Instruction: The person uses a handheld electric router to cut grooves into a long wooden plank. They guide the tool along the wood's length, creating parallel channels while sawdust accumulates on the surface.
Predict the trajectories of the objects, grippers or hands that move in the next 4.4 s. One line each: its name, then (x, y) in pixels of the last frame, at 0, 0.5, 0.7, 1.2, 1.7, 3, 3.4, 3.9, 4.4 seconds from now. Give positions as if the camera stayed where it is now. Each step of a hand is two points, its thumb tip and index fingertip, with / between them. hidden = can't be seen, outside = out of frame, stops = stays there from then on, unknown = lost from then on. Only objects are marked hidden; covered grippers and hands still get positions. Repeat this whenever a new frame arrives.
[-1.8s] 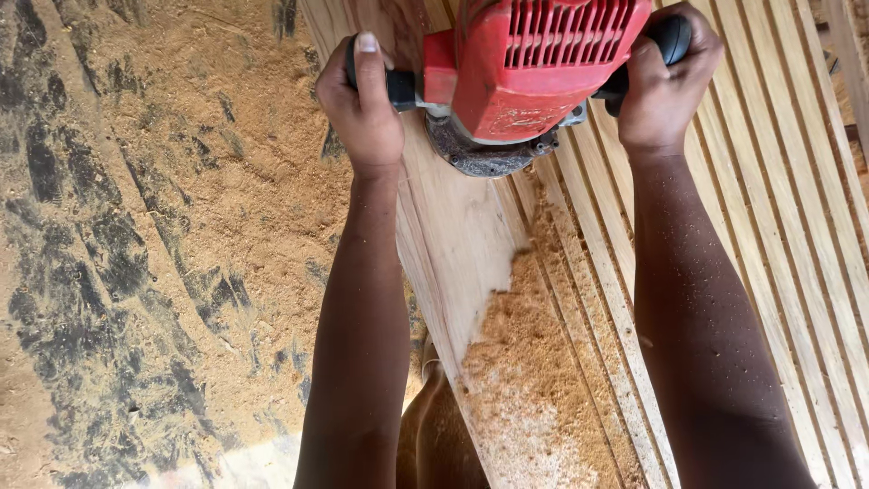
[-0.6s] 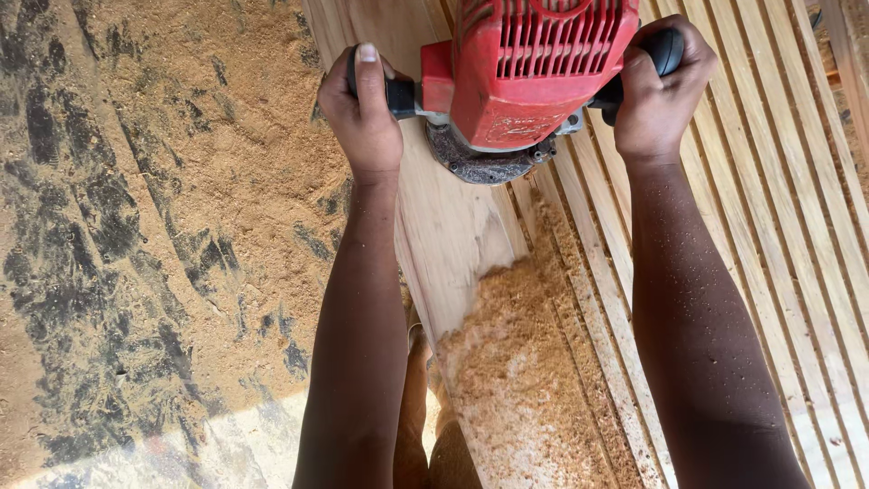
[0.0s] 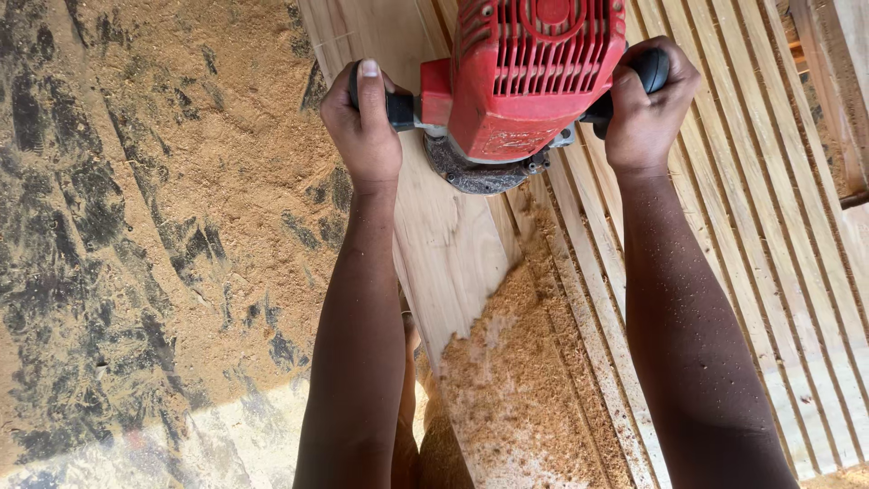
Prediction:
red electric router: (513, 87) (530, 138) (538, 157) (532, 162) (533, 160) (577, 258) (590, 289) (598, 309) (610, 335)
left hand: (366, 63)/(388, 93) (390, 121)/(407, 144) (396, 140)/(413, 161) (405, 142)/(415, 157) (403, 148)/(418, 165) (442, 255)/(456, 262) (456, 286)/(467, 293) (464, 308)/(474, 314) (473, 334)/(482, 336)
right hand: (625, 76)/(623, 72) (641, 125)/(640, 122) (644, 143)/(641, 140) (645, 134)/(658, 120) (646, 147)/(648, 145) (681, 251)/(677, 248) (694, 281)/(692, 281) (701, 301)/(697, 300) (709, 325)/(706, 324)

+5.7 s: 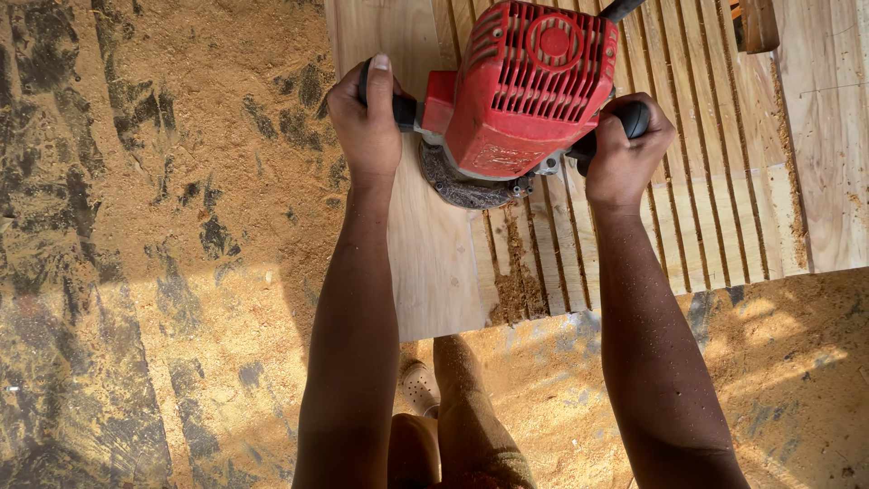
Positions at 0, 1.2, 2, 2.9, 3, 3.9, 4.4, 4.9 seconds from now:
red electric router: (513, 106) (527, 148) (522, 185) (523, 193) (523, 193) (526, 233) (542, 272) (544, 291)
left hand: (381, 59)/(394, 96) (394, 108)/(405, 140) (390, 137)/(403, 164) (391, 147)/(402, 176) (392, 144)/(404, 172) (399, 190)/(412, 215) (409, 233)/(419, 253) (416, 259)/(428, 274)
right hand: (608, 122)/(611, 123) (622, 164)/(625, 172) (625, 185)/(622, 188) (628, 195)/(631, 195) (628, 189)/(630, 194) (636, 234)/(636, 231) (644, 264)/(650, 264) (646, 284)/(642, 284)

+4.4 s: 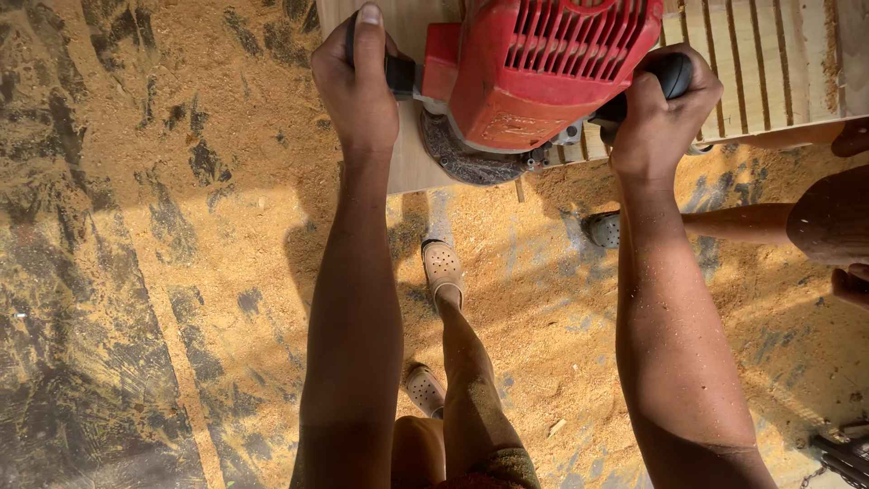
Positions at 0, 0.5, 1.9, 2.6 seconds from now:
red electric router: (524, 83) (527, 106) (540, 139) (537, 161)
left hand: (363, 14)/(382, 60) (373, 45)/(393, 85) (387, 96)/(402, 133) (402, 117)/(408, 143)
right hand: (645, 75)/(652, 74) (646, 100)/(642, 102) (650, 145)/(654, 157) (642, 163)/(633, 160)

